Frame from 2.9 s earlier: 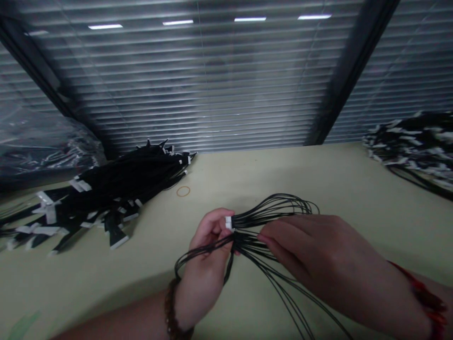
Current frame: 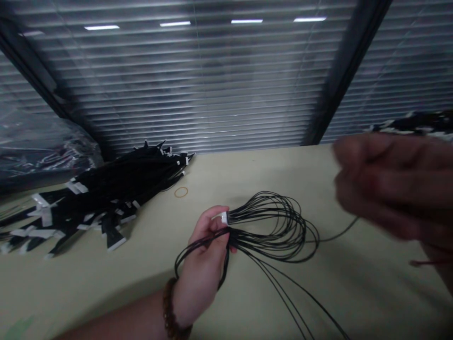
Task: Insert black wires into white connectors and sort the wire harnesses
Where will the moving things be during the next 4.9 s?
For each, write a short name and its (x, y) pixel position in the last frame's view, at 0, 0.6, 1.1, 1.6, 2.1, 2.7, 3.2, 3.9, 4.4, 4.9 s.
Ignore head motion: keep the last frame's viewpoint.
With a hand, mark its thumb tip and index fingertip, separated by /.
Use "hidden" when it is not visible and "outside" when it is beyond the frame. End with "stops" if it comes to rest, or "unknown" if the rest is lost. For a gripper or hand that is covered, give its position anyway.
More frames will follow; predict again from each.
black wire harness with white connector: (244, 233) (246, 244) (248, 249) (247, 246) (247, 247) (247, 247) (249, 249) (249, 248) (249, 247) (239, 226)
left hand: (234, 226)/(227, 213) (239, 240)/(235, 227) (245, 247)/(243, 235) (240, 244)/(239, 230) (240, 244)/(240, 229) (239, 244)/(239, 230) (245, 247)/(244, 233) (242, 246)/(243, 231) (246, 245)/(247, 232) (227, 222)/(223, 209)

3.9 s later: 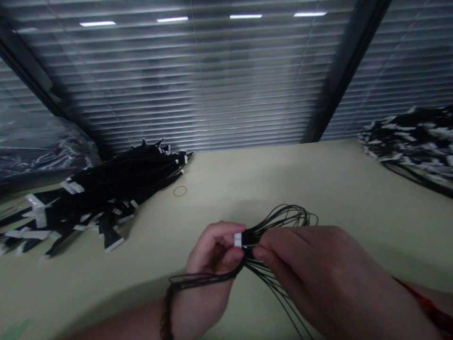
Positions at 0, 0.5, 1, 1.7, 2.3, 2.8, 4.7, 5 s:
black wire harness with white connector: (248, 248) (249, 248) (239, 226) (243, 237) (245, 235) (245, 234) (240, 229) (239, 231)
left hand: (241, 246)/(242, 232) (245, 245)/(246, 233) (226, 221)/(222, 208) (229, 228)/(232, 218) (237, 228)/(233, 214) (235, 231)/(230, 216) (229, 223)/(222, 208) (230, 224)/(225, 210)

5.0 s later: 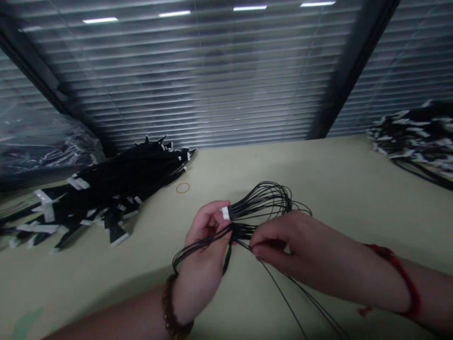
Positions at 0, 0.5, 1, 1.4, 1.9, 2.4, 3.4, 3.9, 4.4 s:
black wire harness with white connector: (243, 228) (244, 226) (246, 229) (247, 235) (250, 238) (248, 237) (238, 219) (238, 219) (243, 227)
left hand: (233, 221)/(228, 207) (232, 219)/(227, 207) (231, 224)/(231, 212) (233, 230)/(235, 216) (240, 238)/(239, 224) (244, 233)/(244, 222) (226, 212)/(221, 199) (228, 214)/(223, 201) (231, 225)/(226, 209)
right hand: (260, 243)/(270, 263) (322, 213)/(317, 239) (321, 171)/(307, 200) (287, 241)/(304, 265) (280, 241)/(282, 255) (261, 243)/(261, 259) (273, 287)/(259, 253) (410, 124)/(363, 185) unknown

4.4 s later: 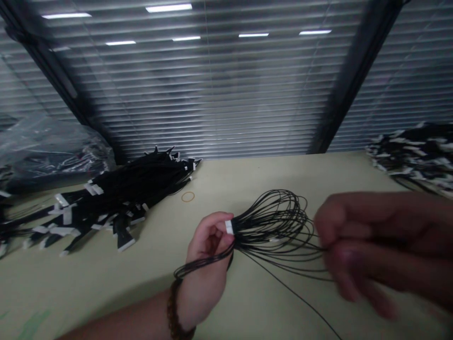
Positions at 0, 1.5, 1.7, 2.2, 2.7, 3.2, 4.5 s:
black wire harness with white connector: (246, 236) (248, 243) (237, 219) (237, 220) (242, 226) (250, 244) (266, 251)
left hand: (234, 233)/(231, 218) (243, 236)/(241, 226) (224, 215)/(221, 204) (226, 216)/(223, 205) (232, 224)/(229, 213) (247, 246)/(244, 234) (252, 248)/(254, 228)

